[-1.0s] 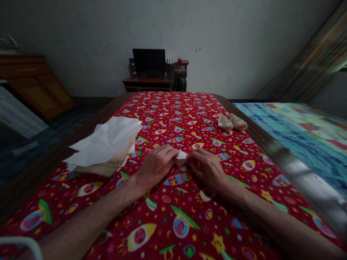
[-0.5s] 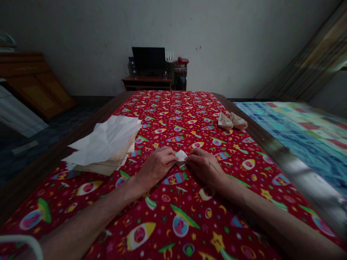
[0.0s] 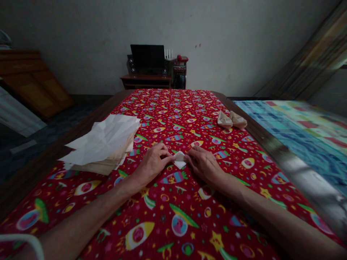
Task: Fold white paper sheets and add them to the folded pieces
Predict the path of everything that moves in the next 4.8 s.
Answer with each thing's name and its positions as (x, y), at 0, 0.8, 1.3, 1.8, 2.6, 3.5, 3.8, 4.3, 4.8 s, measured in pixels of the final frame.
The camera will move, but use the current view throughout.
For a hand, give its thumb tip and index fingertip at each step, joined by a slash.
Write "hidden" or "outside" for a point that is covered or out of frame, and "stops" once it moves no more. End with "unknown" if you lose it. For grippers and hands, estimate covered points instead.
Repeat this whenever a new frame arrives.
white folded paper boat: (179, 159) (179, 159) (180, 159) (180, 156) (183, 165) (182, 150) (182, 156) (186, 156) (181, 154)
left hand: (175, 157)/(173, 160) (175, 156)/(171, 157) (174, 156)/(173, 155) (179, 158)/(174, 157) (184, 154)/(183, 157) (167, 146)/(167, 149) (166, 152)/(164, 156) (171, 167)/(188, 158) (182, 174)/(188, 158)
right hand: (186, 157)/(190, 163) (188, 158)/(187, 158) (188, 158)/(189, 160) (183, 159)/(187, 156) (185, 157)/(185, 160) (199, 146)/(197, 150) (198, 152)/(198, 156) (198, 153)/(199, 156) (185, 180)/(180, 159)

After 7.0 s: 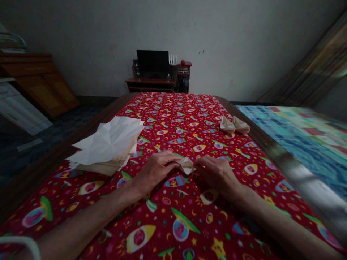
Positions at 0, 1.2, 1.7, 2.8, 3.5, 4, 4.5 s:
white folded paper boat: (186, 165) (182, 166) (188, 172) (194, 173) (193, 173) (193, 173) (234, 111)
left hand: (178, 164)/(183, 160) (177, 163)/(179, 159) (180, 169)/(186, 157) (186, 162)/(184, 177) (188, 166)/(187, 174) (189, 167)/(194, 171) (182, 170)/(188, 169)
right hand: (198, 166)/(196, 168) (192, 171)/(194, 175) (197, 168)/(199, 176) (195, 172)/(201, 180) (198, 175)/(196, 167) (200, 177)/(196, 177) (239, 116)/(237, 118)

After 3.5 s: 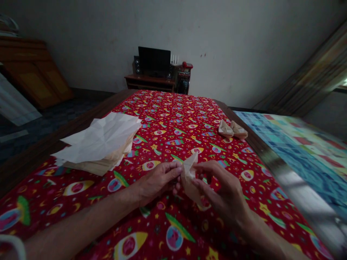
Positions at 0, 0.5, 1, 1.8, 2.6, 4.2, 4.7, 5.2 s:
white folded paper boat: (191, 177) (190, 176) (234, 116) (226, 124) (224, 125) hidden hidden hidden
creased white paper sheet: (103, 135) (103, 135) (103, 135) (103, 135) (103, 135) (103, 135) (102, 130) (107, 126)
left hand: (186, 169)/(184, 177) (187, 171)/(192, 175) (179, 173)/(185, 172) stops
right hand: (196, 179)/(195, 171) (198, 181)/(193, 182) (239, 120)/(236, 123) (226, 125)/(225, 120) (223, 124)/(223, 122) (205, 165)/(211, 173) stops

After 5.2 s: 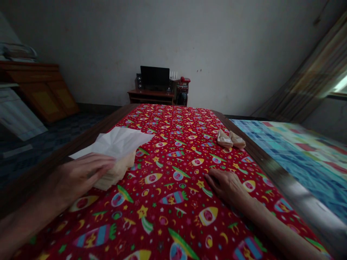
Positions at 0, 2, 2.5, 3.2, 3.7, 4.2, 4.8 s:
creased white paper sheet: (115, 143) (183, 180) (183, 180) (182, 180) (182, 178) (186, 180) (180, 176)
left hand: (112, 166)/(114, 164) (163, 197)/(180, 194) (164, 197)/(180, 194) (166, 198)/(179, 195) (170, 198)/(180, 194) (166, 192)/(174, 189) (165, 182)/(161, 190)
right hand: (206, 176)/(213, 184) (222, 135)/(225, 132) (221, 137)/(223, 133) (229, 126)/(234, 130) (206, 223)/(192, 193) (212, 198)/(197, 196) (199, 178)/(203, 186)

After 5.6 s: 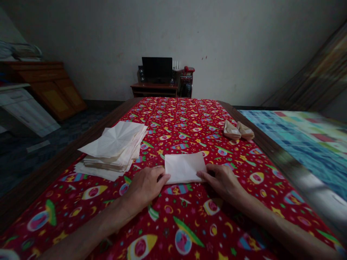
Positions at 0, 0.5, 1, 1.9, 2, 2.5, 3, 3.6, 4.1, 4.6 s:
left hand: (167, 174)/(163, 181) (168, 169)/(162, 178) (188, 180)/(191, 165) (191, 193)/(196, 177) (191, 192)/(196, 177) (190, 193)/(197, 179) (175, 200)/(186, 183) (182, 173)/(183, 157) (174, 174)/(179, 160) (165, 170)/(173, 162)
right hand: (200, 172)/(209, 182) (199, 167)/(205, 174) (199, 166)/(205, 174) (199, 166)/(206, 176) (199, 166)/(206, 174) (193, 203)/(188, 176) (202, 200)/(195, 177) (195, 171)/(193, 156) (191, 193)/(183, 172) (191, 188)/(179, 180)

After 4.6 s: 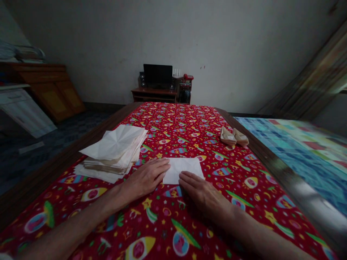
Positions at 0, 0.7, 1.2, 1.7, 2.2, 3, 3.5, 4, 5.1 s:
creased white paper sheet: (182, 169) (183, 168) (180, 168) (181, 177) (182, 181) (183, 172) (181, 171) (182, 170) (183, 167)
left hand: (163, 173)/(171, 166) (161, 172)/(171, 168) (159, 172)/(169, 164) (166, 182)/(175, 181) (167, 184)/(177, 184) (170, 178)/(170, 180) (172, 172)/(169, 180) (172, 173)/(167, 180) (186, 188)/(196, 176)
right hand: (188, 191)/(177, 183) (182, 187)/(174, 182) (184, 183)/(176, 177) (196, 183)/(189, 181) (197, 188)/(190, 186) (198, 186)/(196, 188) (197, 177)/(201, 187) (196, 173)/(199, 179) (196, 170)/(199, 176)

